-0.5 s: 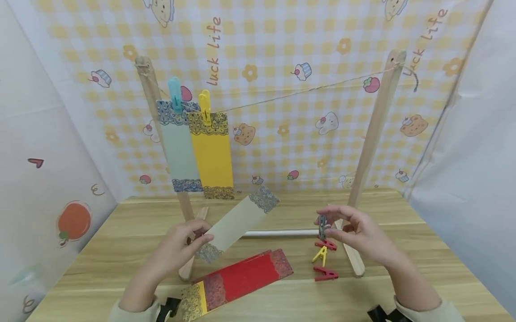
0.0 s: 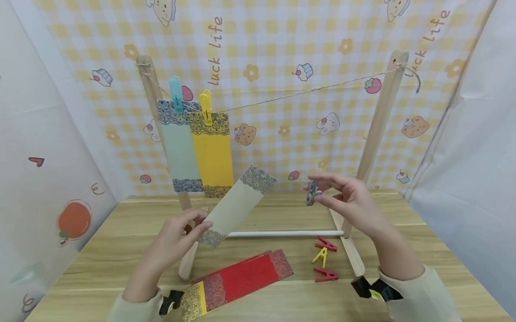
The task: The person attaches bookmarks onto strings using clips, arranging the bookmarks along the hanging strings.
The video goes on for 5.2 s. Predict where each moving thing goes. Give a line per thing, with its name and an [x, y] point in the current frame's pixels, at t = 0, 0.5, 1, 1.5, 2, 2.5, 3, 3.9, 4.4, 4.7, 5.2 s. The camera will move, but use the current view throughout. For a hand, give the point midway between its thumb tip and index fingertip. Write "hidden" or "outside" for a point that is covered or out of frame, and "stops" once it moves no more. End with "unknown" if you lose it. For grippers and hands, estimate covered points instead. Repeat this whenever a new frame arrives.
cream bookmark with lace ends: [235, 207] [232, 190] [232, 179] [232, 173] [241, 169] [242, 166] [242, 165] [244, 162] [244, 161] [245, 161] [250, 158]
gray clip: [311, 192] [293, 166] [271, 143] [257, 119] [251, 96] [247, 94] [246, 104] stops
left hand: [207, 226] [206, 212] [208, 205] [215, 201] [226, 196] [228, 194] [229, 192] [231, 190] [231, 190] [228, 195] [229, 206]
right hand: [310, 188] [292, 158] [271, 134] [255, 111] [248, 85] [240, 81] [239, 92] [239, 98] [237, 96] [240, 96] [257, 99]

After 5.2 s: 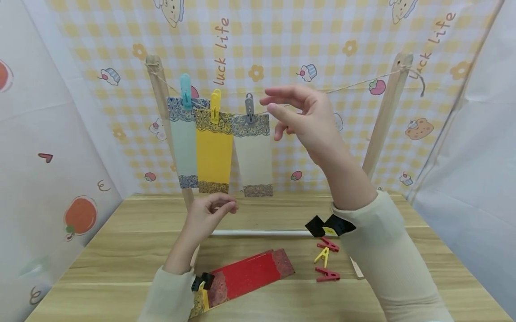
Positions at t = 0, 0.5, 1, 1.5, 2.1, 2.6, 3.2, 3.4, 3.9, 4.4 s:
left hand: [232, 204] [240, 226] [243, 243] [247, 262] [247, 270] [245, 276] [243, 284] stops
right hand: [263, 99] [284, 148] [300, 203] [312, 245] [319, 277] [326, 290] [330, 293] [330, 290] [327, 280] [321, 274]

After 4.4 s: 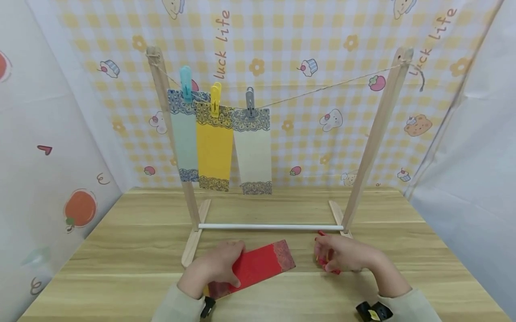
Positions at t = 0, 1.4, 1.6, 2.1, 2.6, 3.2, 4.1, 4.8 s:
red bookmark with lace ends: [252, 267] [255, 270] [255, 267] [256, 256] [261, 241] [262, 227] [264, 195] [271, 183]
red clip: [330, 263] [325, 257] [324, 254] [322, 247] [318, 238] [309, 217] [301, 168] [293, 129]
left hand: [241, 275] [246, 269] [245, 266] [245, 258] [246, 244] [245, 233] [246, 207] [252, 196]
right hand: [318, 267] [315, 260] [314, 257] [314, 251] [310, 236] [305, 213] [301, 164] [293, 123]

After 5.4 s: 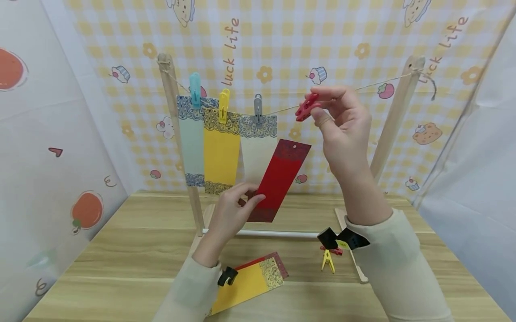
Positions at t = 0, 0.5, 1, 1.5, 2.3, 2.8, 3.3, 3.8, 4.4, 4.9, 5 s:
red bookmark with lace ends: [280, 181] [284, 179] [284, 174] [285, 171] [287, 164] [286, 161] [286, 162] [288, 160] stops
red clip: [306, 107] [301, 101] [302, 95] [300, 101] [298, 106] [295, 110] [292, 109] stops
left hand: [262, 197] [267, 195] [268, 191] [269, 188] [272, 181] [272, 179] [271, 179] [270, 180] [265, 191] [257, 205] [254, 207]
right hand: [307, 97] [300, 89] [299, 81] [299, 85] [297, 93] [293, 99] [289, 98] [292, 92] [319, 97] [323, 144] [323, 157]

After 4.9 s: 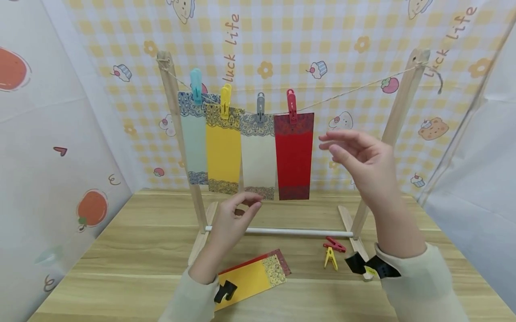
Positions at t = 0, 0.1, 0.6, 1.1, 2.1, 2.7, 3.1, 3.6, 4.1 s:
yellow bookmark with lace ends: [248, 281] [248, 281] [248, 281] [248, 281] [248, 279] [249, 281] [249, 278] [251, 277] [251, 270]
yellow clip: [331, 258] [331, 258] [331, 258] [331, 258] [331, 258] [333, 262] [335, 266] [332, 270] [329, 268]
left hand: [259, 203] [256, 206] [249, 234] [247, 253] [250, 285] [251, 289] [246, 283] [247, 280] [250, 270]
right hand: [326, 141] [326, 154] [327, 214] [325, 249] [332, 266] [331, 274] [337, 275] [333, 277] [327, 273]

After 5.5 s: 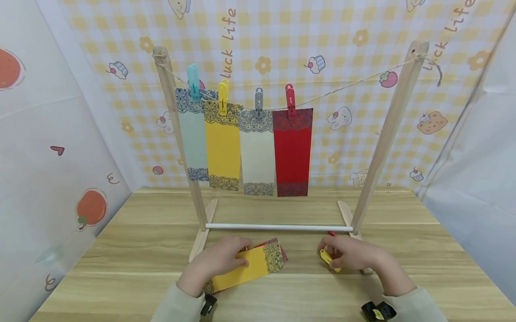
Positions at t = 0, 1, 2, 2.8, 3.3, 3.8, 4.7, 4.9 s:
yellow bookmark with lace ends: [245, 267] [250, 261] [264, 236] [281, 207] [291, 189] [300, 178] [308, 165] [311, 163]
yellow clip: [328, 259] [327, 251] [329, 224] [334, 167] [335, 136] [333, 108] [331, 84] [330, 84]
left hand: [249, 262] [252, 261] [262, 236] [276, 209] [286, 191] [294, 176] [303, 162] [304, 160]
right hand: [321, 262] [318, 251] [321, 224] [330, 165] [332, 131] [334, 102] [328, 76] [329, 77]

